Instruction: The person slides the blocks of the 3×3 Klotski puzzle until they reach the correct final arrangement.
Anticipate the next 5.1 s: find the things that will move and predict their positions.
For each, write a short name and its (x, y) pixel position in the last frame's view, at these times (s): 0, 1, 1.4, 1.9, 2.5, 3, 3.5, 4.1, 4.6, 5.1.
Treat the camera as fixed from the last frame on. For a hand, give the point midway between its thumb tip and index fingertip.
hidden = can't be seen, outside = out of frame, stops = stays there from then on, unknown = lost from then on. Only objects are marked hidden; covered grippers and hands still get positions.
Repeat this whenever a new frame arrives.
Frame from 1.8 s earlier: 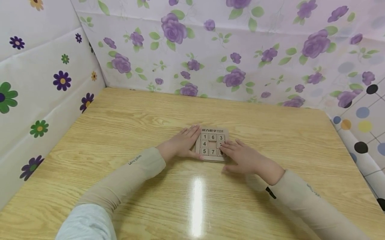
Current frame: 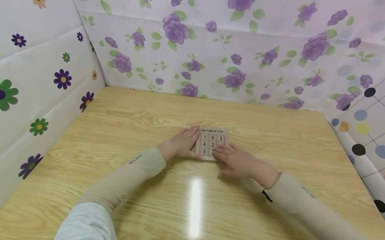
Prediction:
wooden tile number 2: (213, 145) (213, 145) (213, 145) (213, 145) (213, 145) (213, 145) (206, 145) stops
wooden tile number 5: (205, 151) (205, 151) (209, 152) (212, 152) hidden hidden hidden hidden (213, 150) (213, 145)
right hand: (213, 161) (208, 162) (207, 162) (211, 159) (203, 162) (207, 157) (204, 156) (209, 161) (210, 158) (214, 157)

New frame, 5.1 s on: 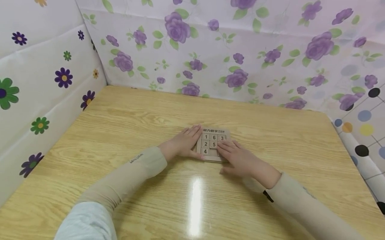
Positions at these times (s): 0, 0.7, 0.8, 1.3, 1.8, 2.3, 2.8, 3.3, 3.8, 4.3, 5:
wooden tile number 2: (206, 144) (206, 144) (206, 144) (206, 144) (206, 144) (206, 144) (206, 144) (206, 144) (209, 144) (214, 144) (214, 144)
wooden tile number 8: (223, 145) (223, 145) (223, 145) (223, 146) (223, 153) stops
right hand: (216, 157) (216, 162) (214, 162) (218, 157) (220, 165) (213, 156) (216, 155) (212, 154) (208, 154) (210, 159) unknown

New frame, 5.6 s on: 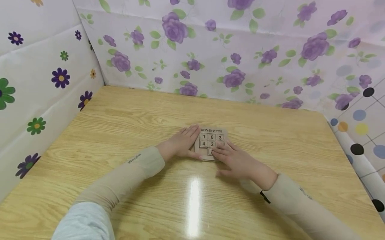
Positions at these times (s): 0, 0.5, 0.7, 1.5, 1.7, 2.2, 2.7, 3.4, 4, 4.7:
wooden tile number 5: hidden hidden hidden hidden (220, 145) (220, 145) (220, 145) (220, 152) stops
wooden tile number 7: (211, 151) (204, 151) stops
wooden tile number 8: (220, 153) (220, 153) (220, 153) (220, 153) (220, 152) (216, 152) (212, 152) stops
right hand: (211, 161) (203, 161) (206, 158) (215, 154) (219, 159) unknown

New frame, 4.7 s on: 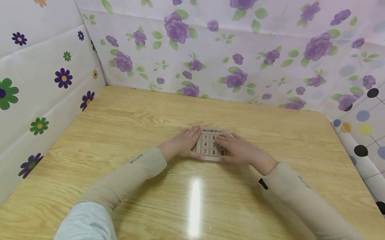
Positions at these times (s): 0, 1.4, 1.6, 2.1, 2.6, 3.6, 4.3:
wooden tile number 4: (205, 144) (205, 144) (205, 144) (206, 144) (213, 145) hidden hidden
wooden tile number 6: (214, 138) (222, 138) (222, 138) (222, 138) (222, 138) (222, 138) hidden
right hand: (214, 148) (211, 150) (211, 149) (203, 157) (210, 156) (203, 154) (209, 149)

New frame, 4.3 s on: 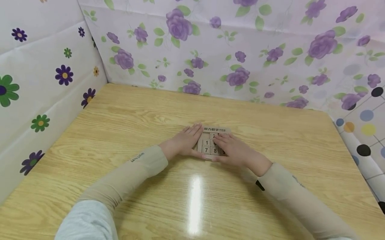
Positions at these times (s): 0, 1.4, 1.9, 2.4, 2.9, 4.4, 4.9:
wooden tile number 4: hidden (215, 143) (215, 143) (215, 143) (215, 143) (224, 145) hidden
right hand: (210, 147) (212, 146) (212, 146) (219, 153) unknown

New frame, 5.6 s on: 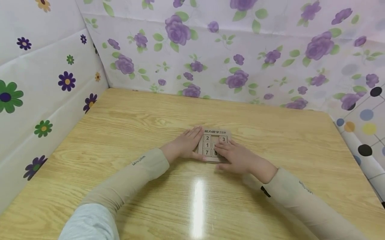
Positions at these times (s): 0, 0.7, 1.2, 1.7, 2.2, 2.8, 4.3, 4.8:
wooden tile number 2: (208, 138) (209, 138) (215, 139) stops
wooden tile number 6: hidden hidden (216, 146) hidden hidden hidden (214, 146) (208, 146)

